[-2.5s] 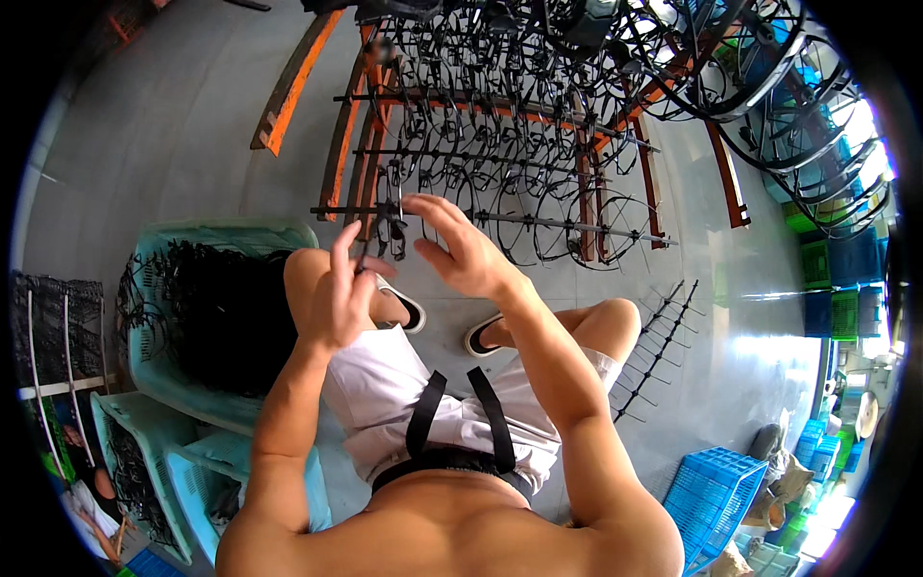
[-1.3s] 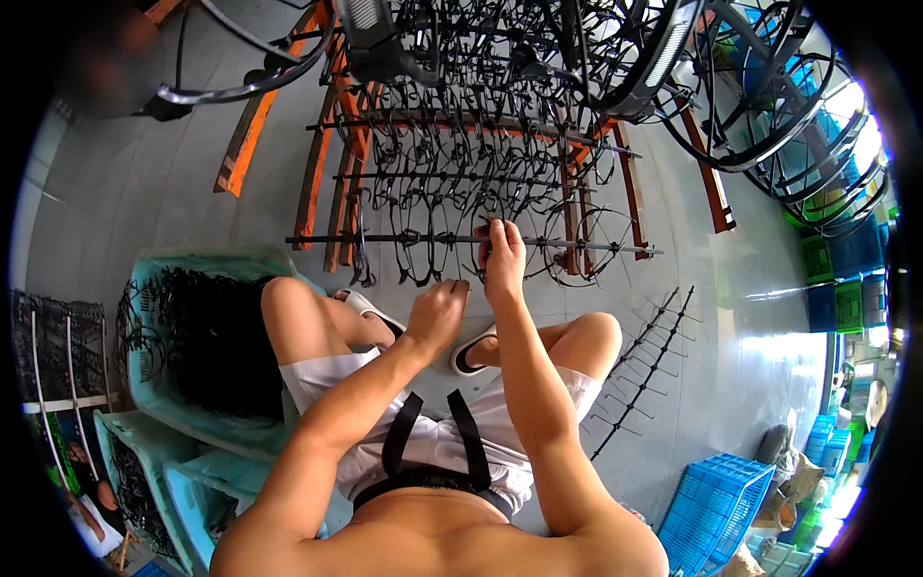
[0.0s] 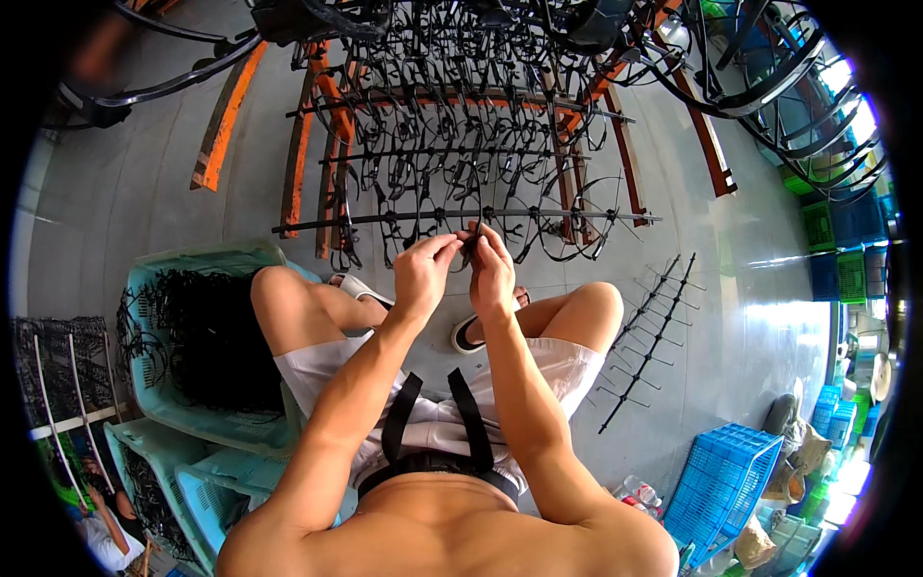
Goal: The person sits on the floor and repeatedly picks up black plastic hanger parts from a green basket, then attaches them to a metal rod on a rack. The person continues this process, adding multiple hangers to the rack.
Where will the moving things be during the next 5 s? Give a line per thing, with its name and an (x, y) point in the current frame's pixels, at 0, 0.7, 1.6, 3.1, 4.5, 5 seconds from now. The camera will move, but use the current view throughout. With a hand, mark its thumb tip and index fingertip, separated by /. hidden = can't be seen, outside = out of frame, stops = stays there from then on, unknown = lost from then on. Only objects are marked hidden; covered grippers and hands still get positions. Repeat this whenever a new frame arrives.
bunch of black plastic parts: hidden hidden hidden (201, 367) (415, 295) (415, 295)
black plastic frame part: (470, 239) (470, 238) hidden hidden (496, 232) (496, 232)
left hand: (455, 245)/(453, 235) (460, 246)/(458, 241) (264, 295)/(259, 291) (196, 390)/(201, 357) (453, 264)/(452, 242) (451, 263)/(450, 250)
right hand: (482, 237)/(473, 222) (479, 247)/(471, 233) (498, 226)/(507, 209) (230, 371)/(226, 352) (523, 208)/(520, 201) (514, 200)/(511, 193)

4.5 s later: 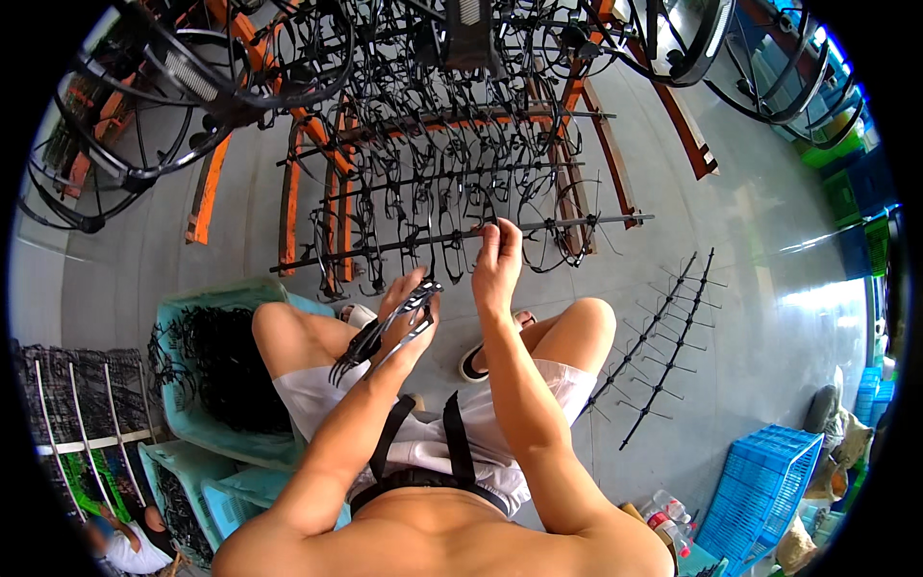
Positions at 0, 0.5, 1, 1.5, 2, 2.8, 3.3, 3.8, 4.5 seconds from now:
bunch of black plastic parts: (392, 323) (395, 323) (389, 319) (381, 310) (355, 315) (387, 328) (432, 310) (430, 311) (425, 292)
black plastic frame part: hidden hidden hidden hidden hidden (485, 358) (532, 237) (520, 234) (528, 240)
left hand: (429, 291)/(424, 270) (428, 290)/(425, 278) (427, 281)/(421, 271) (427, 274)/(421, 265) (414, 290)/(409, 278) (471, 340)/(444, 289) (477, 275)/(465, 257) (475, 270)/(462, 264) (473, 266)/(463, 257)
right hand: (492, 228)/(491, 221) (485, 221)/(484, 213) (484, 247)/(482, 231) (467, 265)/(478, 244) (466, 281)/(475, 252) (511, 343)/(495, 354) (540, 210)/(534, 218) (530, 208)/(518, 210) (524, 251)/(533, 230)

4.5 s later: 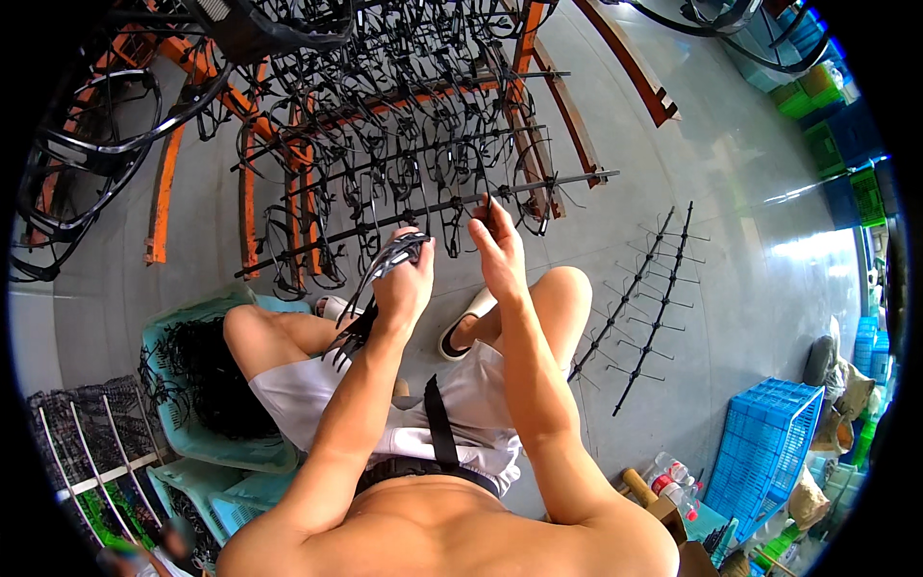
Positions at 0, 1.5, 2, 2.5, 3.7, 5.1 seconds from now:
bunch of black plastic parts: (382, 277) (450, 293) (445, 281) (443, 271) (468, 290) (490, 249)
black plastic frame part: hidden (512, 198) (517, 206) (516, 206) (544, 189) (544, 189)
black plastic frame part: hidden hidden hidden hidden (530, 300) (563, 189)
left hand: (427, 244)/(417, 236) (487, 241)/(478, 235) (486, 223)/(475, 219) (486, 216)/(473, 213) (498, 256)/(522, 258) (537, 210)/(527, 210)
right hand: (479, 222)/(488, 199) (524, 156)/(518, 160) (525, 215)/(531, 188) (528, 217)/(538, 191) (566, 276)/(556, 272) (576, 211)/(584, 193)

